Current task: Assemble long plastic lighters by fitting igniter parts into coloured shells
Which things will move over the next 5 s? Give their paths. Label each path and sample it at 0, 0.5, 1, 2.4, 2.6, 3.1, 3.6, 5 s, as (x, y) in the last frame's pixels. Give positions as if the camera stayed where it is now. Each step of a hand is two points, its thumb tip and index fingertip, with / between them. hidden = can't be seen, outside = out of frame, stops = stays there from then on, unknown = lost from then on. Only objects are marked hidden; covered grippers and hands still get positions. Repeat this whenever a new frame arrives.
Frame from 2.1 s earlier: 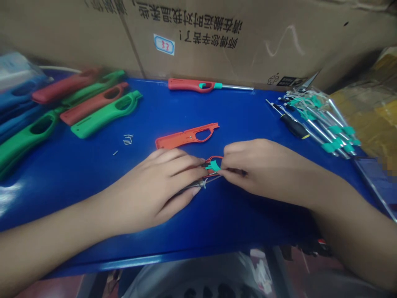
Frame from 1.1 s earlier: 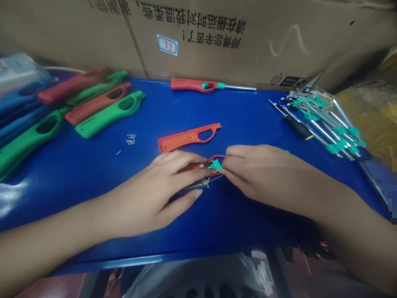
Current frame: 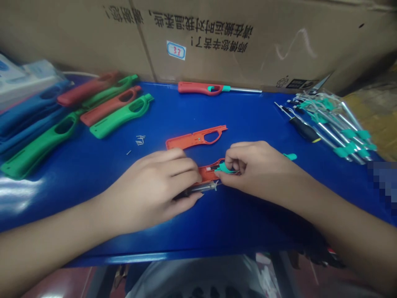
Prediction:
red lighter body with igniter parts: (206, 173) (205, 173) (204, 172) (201, 172) (201, 172) (201, 173) (200, 173) (195, 168)
clear lighter gas cartridge: (198, 189) (200, 187) (199, 188) (196, 176) (197, 176) (196, 178) (197, 177) (188, 171)
left hand: (200, 193)/(202, 185) (197, 191)/(201, 184) (197, 190)/(196, 188) (195, 178)/(202, 177) (195, 180)/(203, 178) (196, 180)/(203, 177) (196, 179)/(204, 175) (186, 174)/(194, 171)
right hand: (224, 171)/(237, 174) (222, 164)/(239, 175) (222, 163)/(231, 172) (222, 171)/(218, 175) (219, 167)/(217, 170) (213, 168)/(219, 169) (214, 172)/(212, 172) (231, 166)/(222, 159)

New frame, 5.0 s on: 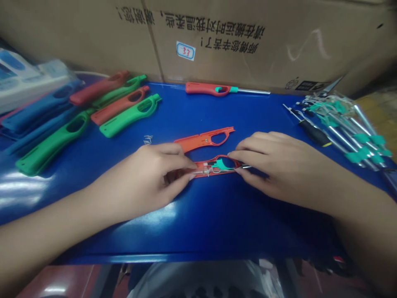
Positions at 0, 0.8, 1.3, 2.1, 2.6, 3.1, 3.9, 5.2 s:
red lighter body with igniter parts: (202, 169) (203, 167) (202, 166) (203, 165) (207, 169) (215, 173) (211, 172) (205, 158)
red lighter shell cover half: (204, 140) (204, 140) (204, 140) (204, 140) (205, 139) (218, 136) (211, 165) (205, 154)
left hand: (194, 176)/(202, 172) (201, 182)/(222, 173) (200, 181)/(219, 171) (202, 179)/(223, 169) (202, 180)/(224, 176) (199, 171)/(226, 159) (204, 177)/(214, 161) (194, 168)/(197, 156)
right hand: (239, 169)/(229, 161) (234, 168)/(235, 177) (229, 167)/(231, 175) (236, 164)/(239, 170) (241, 147)/(227, 146) (249, 140)/(249, 140) (227, 176)/(228, 160) (229, 163)/(228, 154)

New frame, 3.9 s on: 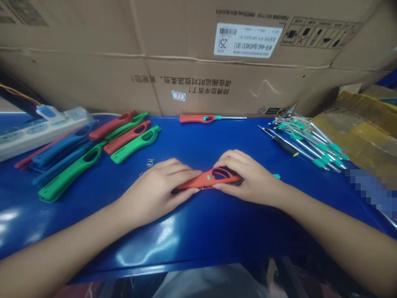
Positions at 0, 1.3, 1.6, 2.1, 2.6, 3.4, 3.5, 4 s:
red lighter body with igniter parts: (203, 184) (197, 173) (197, 174) (194, 187) (195, 178) (185, 163) (184, 161) (191, 167)
red lighter shell cover half: (203, 179) (197, 170) (197, 172) (194, 184) (195, 175) (185, 161) (184, 159) (191, 165)
green nozzle collar: (277, 176) hidden (279, 158) (269, 170) (262, 160) (254, 150) (254, 146) (235, 159)
left hand: (198, 188)/(205, 175) (188, 181)/(191, 172) (190, 186)/(193, 169) (196, 197)/(191, 183) (190, 189)/(187, 179) (179, 170)/(182, 163) (178, 168)/(180, 161) (182, 174)/(187, 167)
right hand: (216, 186)/(216, 173) (216, 176)/(215, 169) (223, 173)/(227, 173) (214, 187)/(205, 180) (221, 178)/(221, 177) (241, 154)/(237, 140) (247, 151)/(245, 143) (231, 164)/(232, 163)

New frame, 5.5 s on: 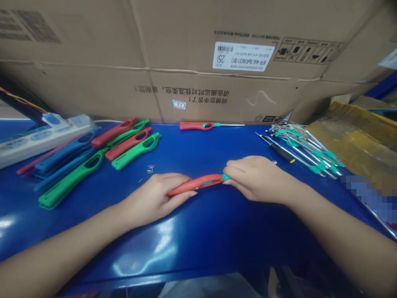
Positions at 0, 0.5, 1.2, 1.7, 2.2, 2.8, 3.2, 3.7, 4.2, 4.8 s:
red lighter body with igniter parts: (195, 185) (194, 186) (198, 179) (198, 180) (203, 186) (211, 197) (203, 199) (215, 185) stops
red lighter shell cover half: (195, 183) (194, 184) (198, 178) (198, 179) (203, 184) (210, 196) (203, 198) (215, 184) stops
green nozzle collar: (226, 177) (225, 177) (228, 172) (229, 173) (233, 175) (235, 175) (237, 175) (239, 175) hidden hidden
black and yellow screwdriver: (279, 150) (279, 150) (279, 150) (279, 150) (283, 145) (107, 191) (72, 194) hidden hidden hidden
small silver screw: (140, 180) (140, 180) (140, 180) (140, 180) (140, 180) (140, 180) (136, 185) (203, 162) (197, 184) (195, 193)
left hand: (194, 194)/(195, 191) (191, 195)/(194, 189) (190, 186)/(192, 176) (184, 189)/(188, 179) (185, 194)/(195, 183) (198, 216)/(199, 204) (194, 215)/(199, 202) (200, 200)/(206, 183) (199, 194)/(202, 184) (197, 198)/(198, 195)
right hand: (225, 182)/(230, 181) (223, 181)/(228, 180) (227, 175)/(231, 175) (268, 147)/(270, 142) (280, 153)/(282, 152) (188, 171)/(182, 170) (178, 172)/(171, 170) (254, 113)/(247, 130) (244, 124)/(234, 143) (234, 132)/(230, 145)

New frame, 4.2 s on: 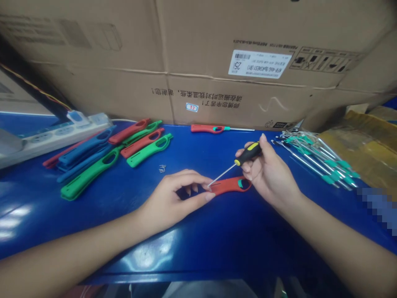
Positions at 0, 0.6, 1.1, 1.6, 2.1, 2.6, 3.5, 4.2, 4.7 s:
black and yellow screwdriver: hidden hidden (239, 165) (247, 187) (250, 174) (257, 167) (252, 166) (249, 166) hidden
small silver screw: (208, 185) (207, 194) (207, 198) (211, 210) (208, 202) (207, 191) (213, 190) (213, 189) hidden
left hand: (212, 195)/(215, 185) (210, 199)/(212, 195) (211, 203)/(211, 202) (215, 214)/(215, 217) (216, 213)/(217, 192) (209, 196)/(211, 195) (212, 199)/(217, 182) (211, 200)/(218, 183) (215, 199)/(221, 184)
right hand: (261, 129)/(248, 146) (251, 136)/(244, 149) (262, 143)/(251, 150) (236, 205)/(241, 162) (239, 187)/(255, 153) (252, 161)/(270, 136) (242, 172)/(257, 139) (238, 173)/(251, 141) (235, 181)/(247, 144)

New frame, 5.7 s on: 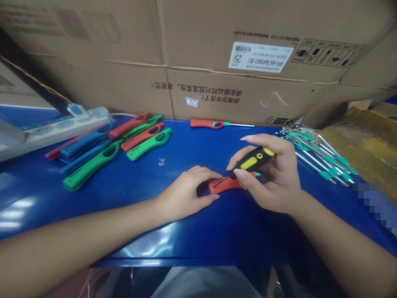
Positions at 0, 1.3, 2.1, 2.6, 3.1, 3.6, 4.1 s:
black and yellow screwdriver: (246, 164) (232, 157) (231, 160) (240, 178) (230, 168) (242, 169) (230, 158)
right hand: (235, 177)/(245, 141) (232, 160)/(223, 132) (230, 165)/(223, 145) (247, 171)/(232, 155) (237, 169)/(221, 154) (237, 164)/(229, 153) (241, 156)/(218, 135)

